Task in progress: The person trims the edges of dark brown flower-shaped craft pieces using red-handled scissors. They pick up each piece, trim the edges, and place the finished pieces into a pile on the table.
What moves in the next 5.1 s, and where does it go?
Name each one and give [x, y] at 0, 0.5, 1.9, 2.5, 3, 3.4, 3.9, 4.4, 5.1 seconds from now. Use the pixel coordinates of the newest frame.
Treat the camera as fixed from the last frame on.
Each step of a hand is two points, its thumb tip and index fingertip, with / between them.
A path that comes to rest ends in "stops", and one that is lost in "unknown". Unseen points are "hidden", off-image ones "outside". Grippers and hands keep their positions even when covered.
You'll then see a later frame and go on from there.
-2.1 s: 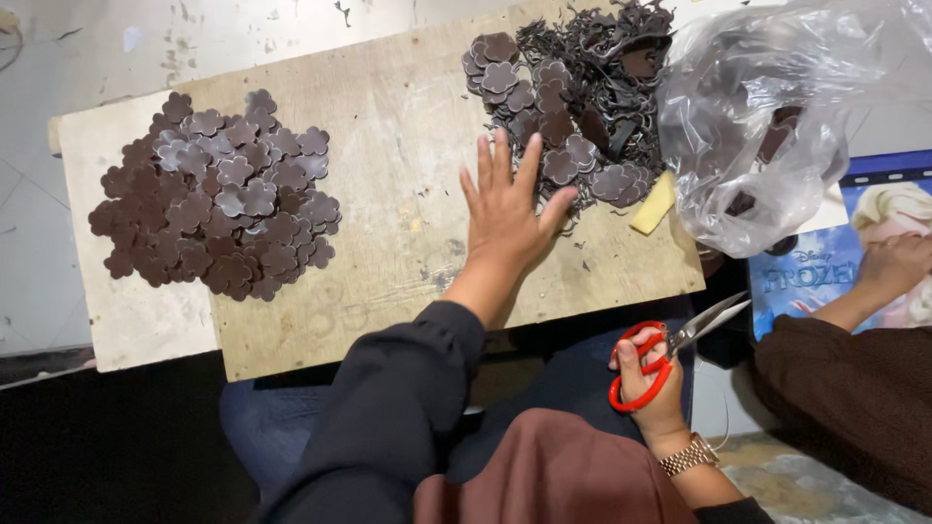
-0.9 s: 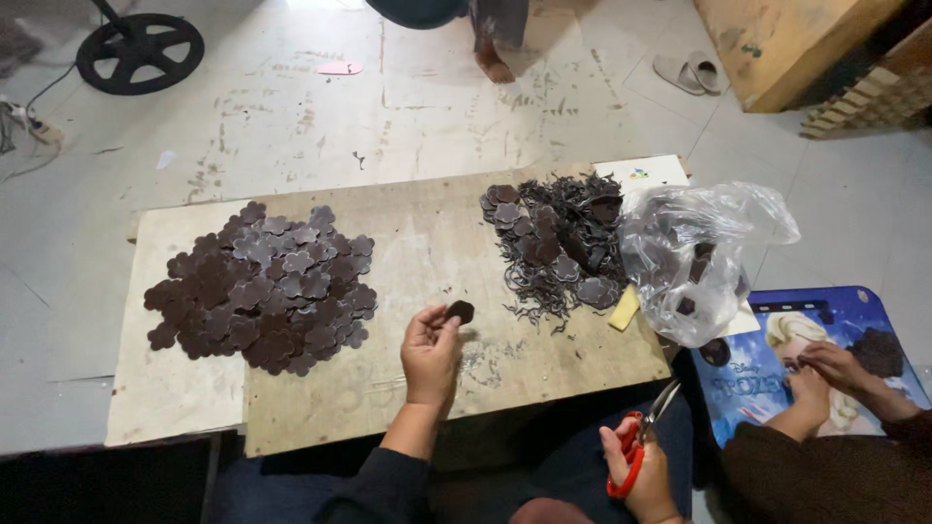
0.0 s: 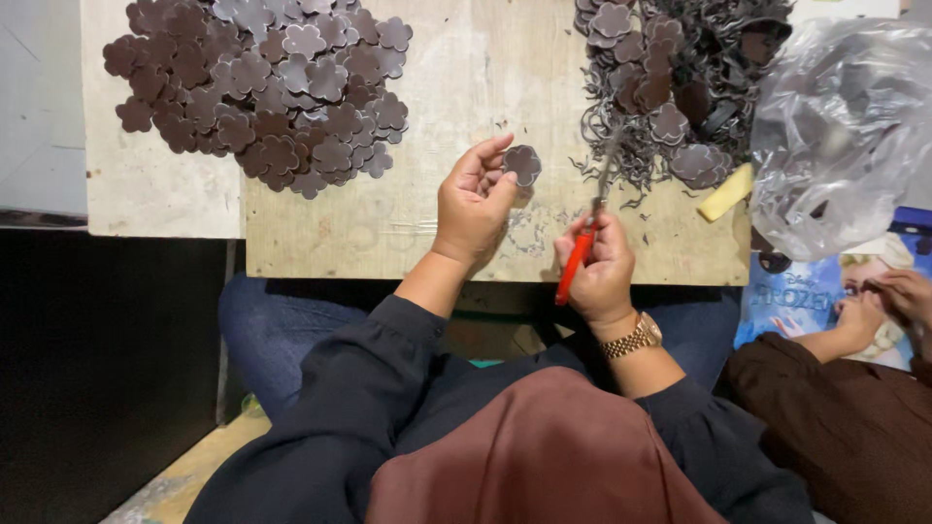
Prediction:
red-handled scissors: [594, 218] [616, 220] [597, 228] [596, 226] [608, 218] [615, 217] [629, 235] [614, 354] [604, 343]
dark brown flower-shaped piece: [521, 164] [535, 184] [522, 147] [518, 149] [532, 206] [590, 299] [578, 263] [575, 241] [571, 248]
left hand: [514, 177]/[510, 138] [515, 195]/[525, 188] [515, 174]/[512, 144] [514, 173]/[507, 129] [528, 233]/[517, 180] [561, 304]/[568, 314] [560, 268]/[550, 250] [561, 259]/[547, 243] [573, 268]/[548, 265]
right hand: [557, 239]/[576, 225] [572, 234]/[593, 226] [559, 241]/[581, 226] [559, 242]/[579, 228] [566, 235]/[586, 225] [572, 234]/[592, 221] [613, 245]/[595, 241] [629, 423]/[549, 341] [622, 399]/[546, 335]

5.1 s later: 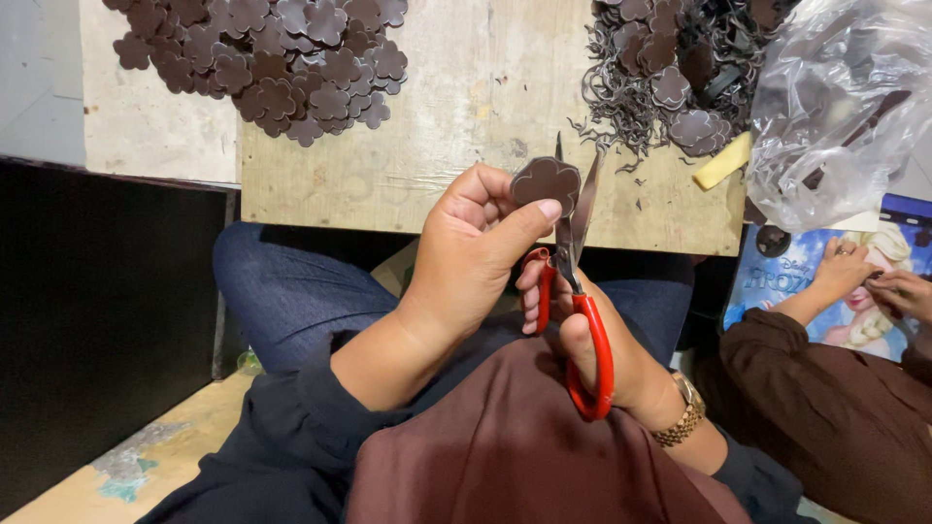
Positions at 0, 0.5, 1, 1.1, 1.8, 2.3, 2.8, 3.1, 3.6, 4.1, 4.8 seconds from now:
right hand: [580, 328]/[522, 280] [570, 308]/[519, 268] [576, 316]/[517, 267] [571, 313]/[518, 277] [574, 299]/[536, 298] [579, 298]/[550, 306] [579, 299]/[555, 307] [576, 298]/[556, 308] [582, 306]/[549, 306] stops

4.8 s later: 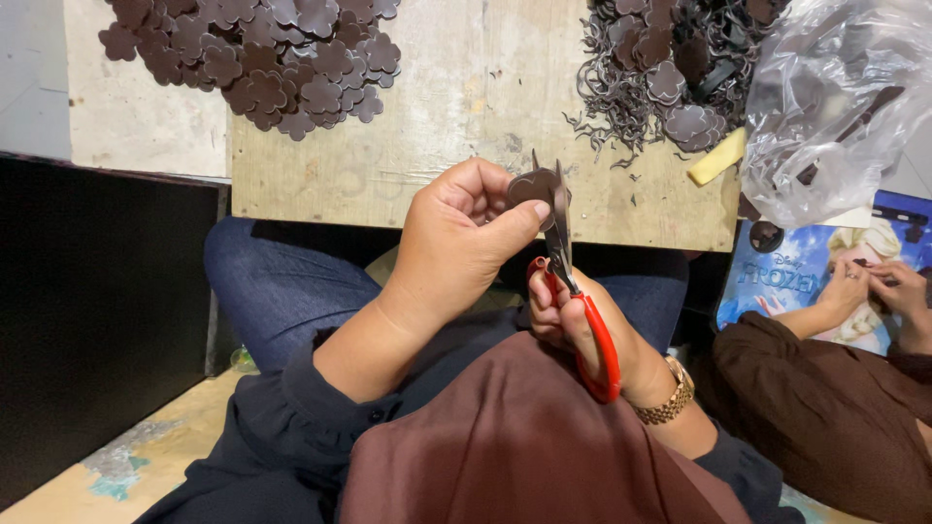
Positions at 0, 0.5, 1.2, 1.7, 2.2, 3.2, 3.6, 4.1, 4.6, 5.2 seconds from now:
red-handled scissors: [568, 279] [570, 285] [603, 295] [601, 289] [597, 286] [591, 280] [587, 282] [586, 277] [584, 276] [577, 281]
dark brown flower-shaped piece: [534, 198] [545, 214] [571, 234] [582, 237] [582, 232] [562, 222] [541, 209] [545, 208] [543, 208] [531, 213]
left hand: [540, 207]/[526, 201] [547, 225]/[533, 224] [574, 241]/[559, 240] [579, 241]/[564, 249] [576, 235]/[563, 252] [555, 215]/[550, 224] [545, 208]/[533, 213] [549, 206]/[534, 211] [549, 207]/[528, 217] [538, 214]/[524, 210]
right hand: [574, 306]/[543, 306] [576, 321]/[533, 309] [625, 342]/[537, 296] [620, 325]/[544, 303] [610, 315]/[543, 303] [598, 301]/[564, 308] [591, 306]/[564, 312] [591, 304]/[560, 305] [587, 298]/[559, 308] [594, 321]/[546, 311]

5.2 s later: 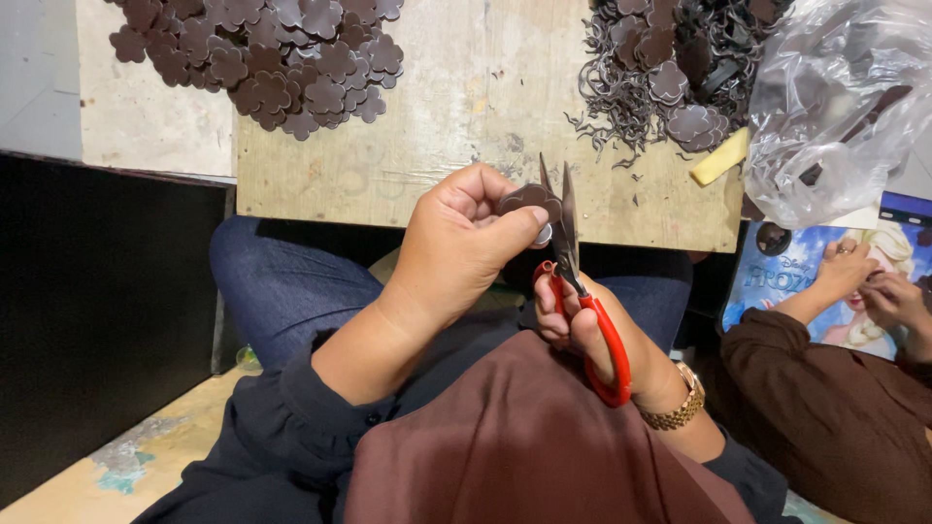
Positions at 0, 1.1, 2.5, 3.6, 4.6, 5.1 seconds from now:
left hand: [536, 214]/[522, 211] [538, 202]/[529, 189] [536, 211]/[515, 175] [529, 211]/[510, 191] [543, 224]/[535, 210] [544, 228]/[536, 215]
right hand: [589, 320]/[545, 310] [576, 303]/[555, 313] [574, 306]/[550, 311] [570, 313]/[546, 317] [577, 319]/[533, 307] [578, 314]/[536, 310]

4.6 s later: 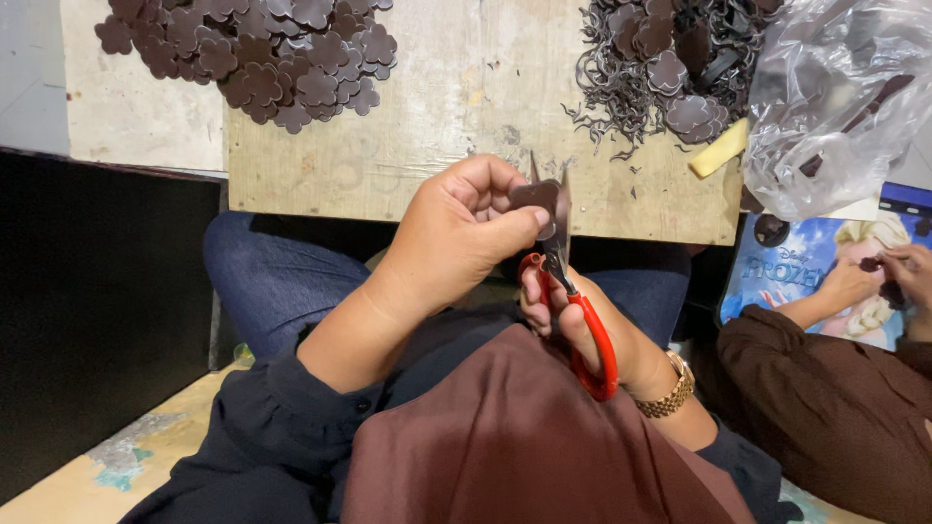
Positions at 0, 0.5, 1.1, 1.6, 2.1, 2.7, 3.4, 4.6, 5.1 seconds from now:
dark brown flower-shaped piece: [534, 208] [536, 212] [537, 213] [538, 214] [535, 216] [517, 219] [542, 230] [536, 223] [519, 215]
left hand: [540, 217]/[532, 203] [541, 221]/[533, 208] [540, 216]/[531, 208] [533, 218]/[530, 213] [532, 223]/[527, 218] [513, 225]/[511, 217] [542, 230]/[542, 222] [531, 220]/[538, 208] [523, 207]/[526, 208]
right hand: [574, 313]/[530, 301] [575, 308]/[533, 304] [579, 314]/[527, 299] [578, 318]/[515, 284] [582, 315]/[520, 267] [568, 313]/[497, 293] [579, 309]/[519, 284] [568, 299]/[542, 303] [564, 299]/[545, 306]

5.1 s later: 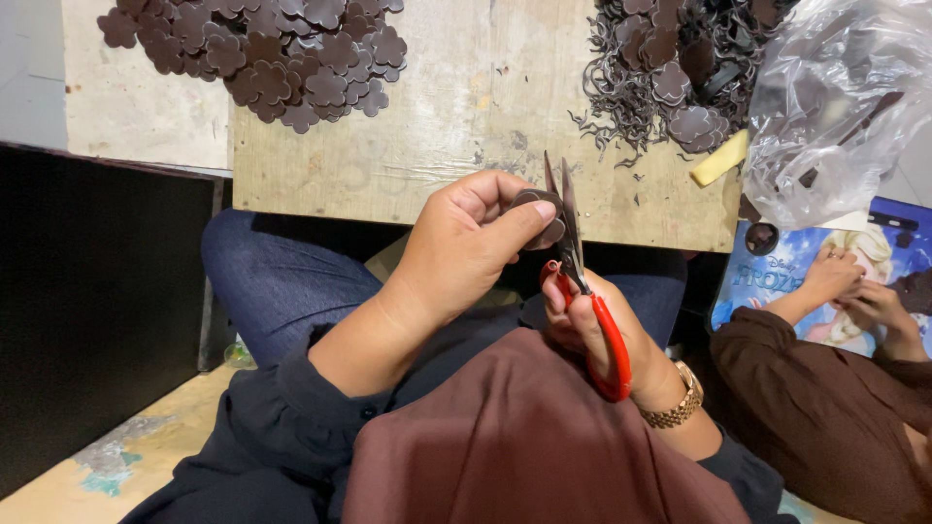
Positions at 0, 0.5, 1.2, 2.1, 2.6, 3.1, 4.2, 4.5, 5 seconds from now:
left hand: [542, 210]/[543, 212] [541, 205]/[539, 214] [557, 206]/[552, 217] [555, 206]/[553, 215] [546, 208]/[541, 208] [554, 210]/[551, 213] [551, 216]/[544, 206] [543, 208]/[535, 191] [535, 218]/[522, 183]

